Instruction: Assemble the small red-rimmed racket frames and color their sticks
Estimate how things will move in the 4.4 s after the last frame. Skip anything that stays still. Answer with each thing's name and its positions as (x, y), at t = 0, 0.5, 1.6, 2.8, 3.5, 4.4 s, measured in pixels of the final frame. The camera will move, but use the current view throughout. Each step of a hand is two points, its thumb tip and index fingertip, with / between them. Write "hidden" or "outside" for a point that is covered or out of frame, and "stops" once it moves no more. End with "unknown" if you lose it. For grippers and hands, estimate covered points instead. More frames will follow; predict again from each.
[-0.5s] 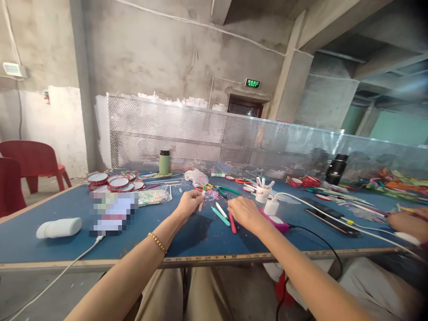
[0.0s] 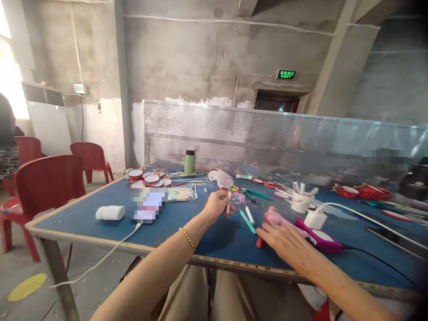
small wooden stick with green tip: (229, 202) (230, 204) (229, 174) (232, 197) (219, 188) (225, 193)
white marker: (249, 214) (249, 214) (249, 214) (249, 214) hidden (251, 198)
red marker: (272, 225) (278, 216) (283, 186) (269, 192) (235, 217) (232, 221)
left hand: (234, 199)/(232, 200) (235, 202)/(233, 202) (234, 170)/(235, 173) (237, 192)/(237, 196) (222, 191)/(224, 189) (231, 190)/(231, 192)

